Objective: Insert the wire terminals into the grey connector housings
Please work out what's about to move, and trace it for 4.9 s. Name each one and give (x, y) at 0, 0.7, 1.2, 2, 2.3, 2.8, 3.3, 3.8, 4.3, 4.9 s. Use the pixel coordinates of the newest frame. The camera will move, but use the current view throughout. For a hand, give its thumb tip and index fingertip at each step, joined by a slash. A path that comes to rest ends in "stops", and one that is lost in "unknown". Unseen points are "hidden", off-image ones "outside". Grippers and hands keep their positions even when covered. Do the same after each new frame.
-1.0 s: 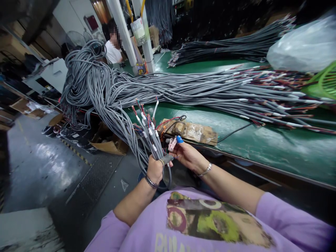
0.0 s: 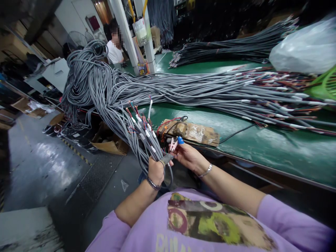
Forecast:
bundle of grey cables: (151, 146) (148, 148) (144, 150) (147, 147) (145, 147) (141, 152) (152, 152) (147, 156) (133, 153) (145, 151)
left hand: (171, 154)/(170, 160) (168, 157)/(168, 163) (165, 161)/(164, 158) (168, 153)/(168, 153) (167, 156)/(167, 156) (160, 165)/(160, 158) (168, 173)/(165, 160) (162, 172)/(162, 165) (149, 157)/(150, 154) (164, 160)/(163, 164)
right hand: (177, 137)/(172, 143) (173, 158)/(176, 161) (177, 145)/(174, 149) (176, 137)/(170, 142) (180, 139)/(175, 148) (175, 161)/(176, 166) (158, 166)/(162, 163) (157, 167)/(159, 161) (167, 177)/(168, 179) (172, 167)/(169, 169)

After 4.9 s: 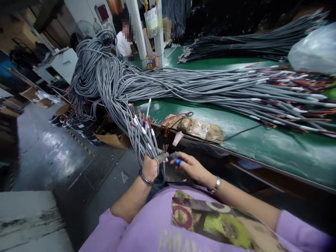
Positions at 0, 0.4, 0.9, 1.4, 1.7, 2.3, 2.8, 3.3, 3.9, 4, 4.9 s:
bundle of grey cables: (149, 143) (162, 144) (150, 143) (156, 144) (158, 144) (150, 142) (152, 141) (160, 138) (162, 139) (161, 139) (161, 136)
left hand: (167, 153)/(165, 157) (175, 162)/(174, 161) (166, 151)/(166, 156) (172, 156)/(170, 158) (173, 157)/(171, 161) (166, 151)/(166, 157) (167, 152)/(166, 156) (173, 153)/(170, 155) (175, 154)/(170, 156) (174, 154)/(170, 157) (173, 150)/(170, 152)
right hand: (174, 160)/(171, 162) (169, 157)/(173, 159) (171, 155)/(175, 159) (167, 152)/(171, 154) (170, 153)/(173, 156) (171, 153)/(175, 157) (186, 139)/(183, 146) (181, 132)/(174, 137) (185, 131)/(177, 140) (185, 131)/(177, 140) (183, 133)/(176, 140)

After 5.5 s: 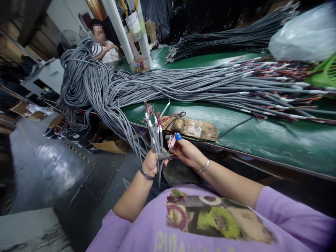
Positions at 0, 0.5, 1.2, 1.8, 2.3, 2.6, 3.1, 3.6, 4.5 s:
bundle of grey cables: (156, 141) (156, 141) (153, 142) (152, 143) (148, 146) (149, 146) (151, 145) (148, 146) (151, 146)
right hand: (176, 133)/(169, 138) (177, 132)/(169, 140) (176, 135)/(170, 141) (177, 134)/(171, 140) (175, 137)/(171, 141) (176, 137)/(174, 144) (176, 133)/(171, 139) (178, 133)/(171, 141) (168, 151)/(171, 155)

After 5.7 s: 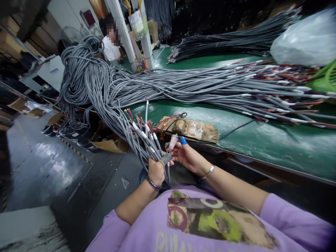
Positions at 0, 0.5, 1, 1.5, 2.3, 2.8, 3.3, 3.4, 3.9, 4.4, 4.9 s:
bundle of grey cables: (151, 146) (162, 147) (153, 147) (153, 146) (147, 146) (155, 143) stops
left hand: (171, 153)/(170, 158) (178, 166)/(176, 168) (170, 158)/(170, 162) (170, 158)/(170, 163) (166, 154)/(166, 160) (172, 154)/(169, 155) (173, 155)/(171, 158) (174, 154)/(172, 157) (173, 154)/(171, 156) (171, 156)/(168, 159) (171, 153)/(168, 156)
right hand: (180, 138)/(171, 148) (170, 161)/(173, 163) (172, 158)/(171, 158) (169, 154)/(172, 158) (182, 140)/(178, 148) (177, 135)/(170, 141) (177, 135)/(170, 141) (177, 135)/(171, 142) (178, 135)/(171, 141) (175, 138)/(172, 146) (177, 135)/(169, 143)

